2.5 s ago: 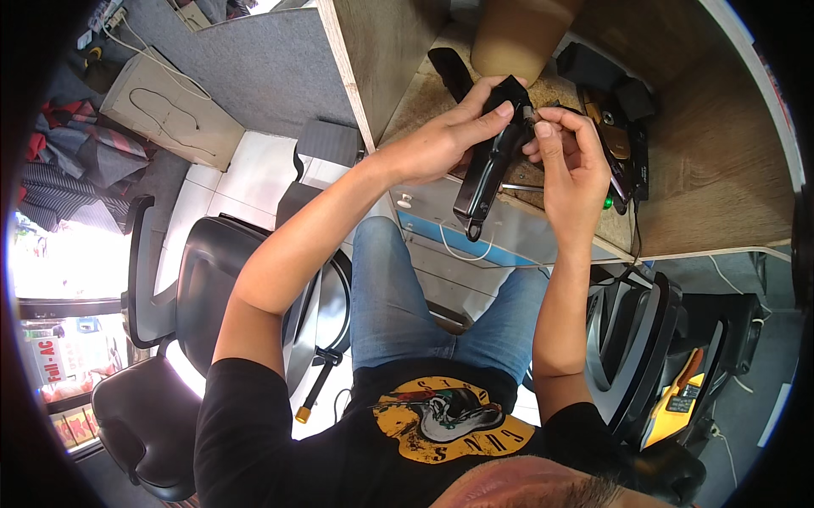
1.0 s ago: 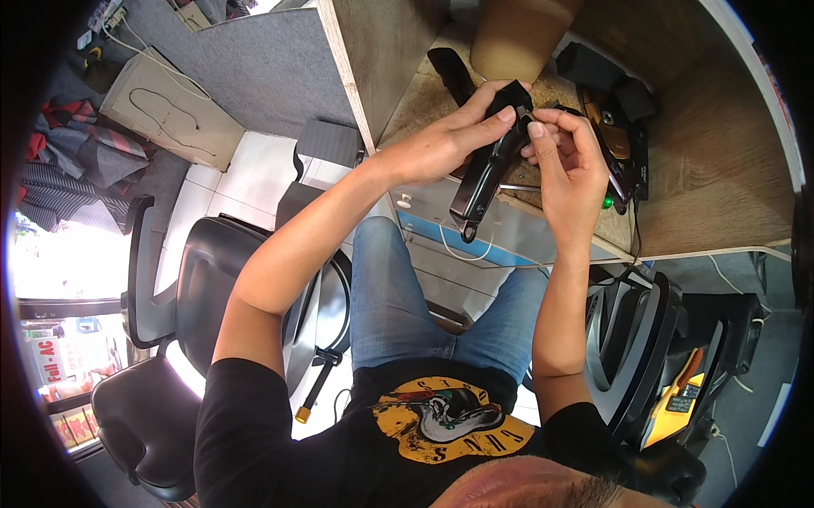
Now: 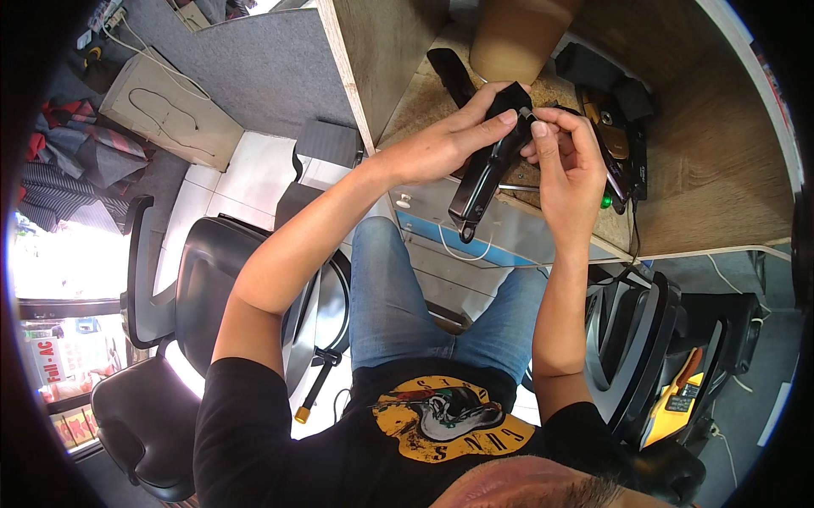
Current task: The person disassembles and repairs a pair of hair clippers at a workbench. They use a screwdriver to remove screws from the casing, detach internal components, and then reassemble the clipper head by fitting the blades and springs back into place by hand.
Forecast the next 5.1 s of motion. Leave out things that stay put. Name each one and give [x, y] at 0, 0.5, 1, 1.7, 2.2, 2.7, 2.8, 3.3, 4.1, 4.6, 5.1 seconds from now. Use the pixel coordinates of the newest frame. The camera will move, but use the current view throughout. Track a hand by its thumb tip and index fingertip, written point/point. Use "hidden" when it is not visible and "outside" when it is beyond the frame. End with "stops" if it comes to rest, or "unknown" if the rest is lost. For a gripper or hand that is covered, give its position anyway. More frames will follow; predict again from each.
left hand: [510, 114]/[519, 93] [517, 122]/[521, 92] [521, 127]/[516, 88] [528, 129]/[514, 89] [526, 127]/[519, 92] [519, 124]/[523, 93] [518, 124]/[522, 94] [511, 110]/[514, 86] [505, 109]/[509, 93] [510, 113]/[507, 91] [517, 121]/[506, 88]

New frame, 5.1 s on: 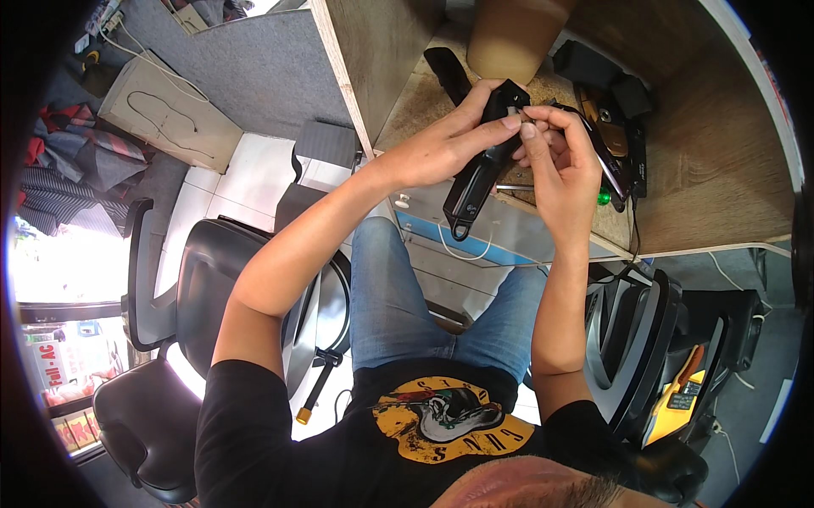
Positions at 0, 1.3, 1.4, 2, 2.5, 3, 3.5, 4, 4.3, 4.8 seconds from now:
black hair clipper: [485, 161] [484, 165] [484, 165] [484, 165] [484, 165] [482, 161] [483, 160] [472, 154] [450, 149] [441, 142]
small metal spring plate: [519, 114] [518, 114] [518, 114] [518, 115] [518, 114] [517, 111] [517, 112] [514, 114] [499, 113] [490, 107]
left hand: [515, 120]/[504, 86] [522, 129]/[511, 91] [523, 129]/[511, 92] [520, 124]/[507, 89] [515, 122]/[514, 88] [509, 115]/[509, 92] [511, 118]/[510, 92] [492, 97]/[502, 93] [467, 93]/[496, 102] [446, 78]/[489, 108]
right hand: [522, 130]/[525, 114] [525, 129]/[525, 114] [524, 130]/[525, 114] [520, 133]/[525, 117] [519, 133]/[525, 115] [520, 132]/[526, 112] [522, 131]/[527, 117] [512, 134]/[524, 113] [502, 136]/[524, 111] [490, 139]/[511, 107]

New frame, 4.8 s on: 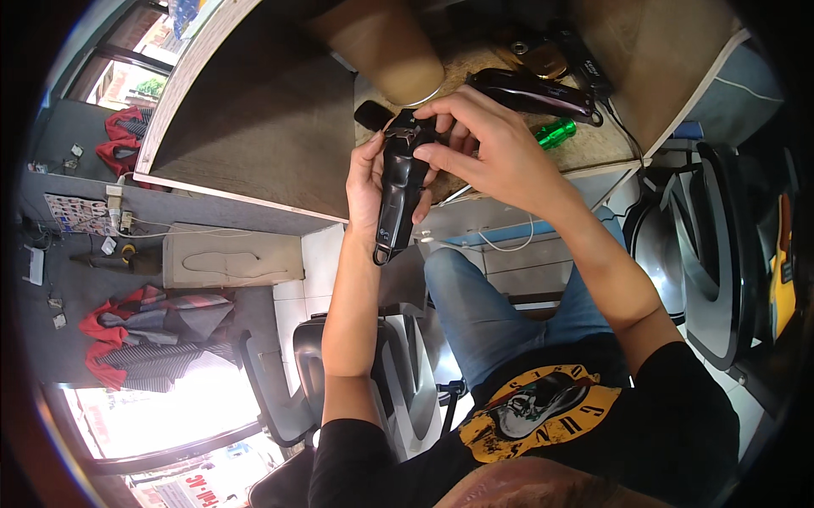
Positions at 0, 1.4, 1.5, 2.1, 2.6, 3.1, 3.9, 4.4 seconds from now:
black hair clipper: [402, 183] [424, 182] stops
left hand: [369, 133]/[417, 129] [396, 136]/[414, 113] [397, 136]/[414, 112] [392, 145]/[416, 115] [395, 145]/[416, 115] [393, 145]/[415, 115] [394, 147]/[416, 115] [400, 149]/[415, 113]

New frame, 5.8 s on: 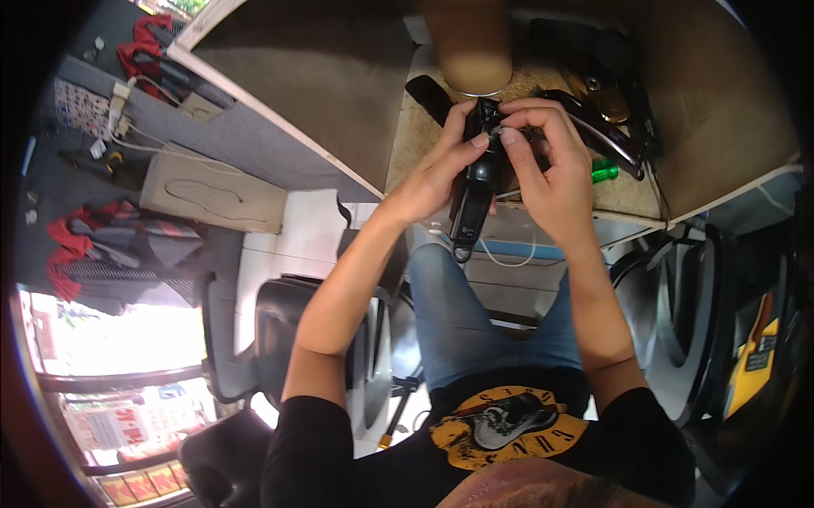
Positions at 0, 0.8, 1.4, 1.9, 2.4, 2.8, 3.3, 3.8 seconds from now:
small metal spring plate: [495, 128] [511, 125] [515, 126] [516, 119] [533, 108] [503, 118] [500, 120] [494, 123]
right hand: [507, 133]/[511, 124] [526, 128]/[515, 114] [511, 135]/[505, 119] [515, 134]/[517, 103] [535, 128]/[534, 98] [511, 131]/[511, 109] [511, 132]/[511, 116] [507, 138]/[506, 121]

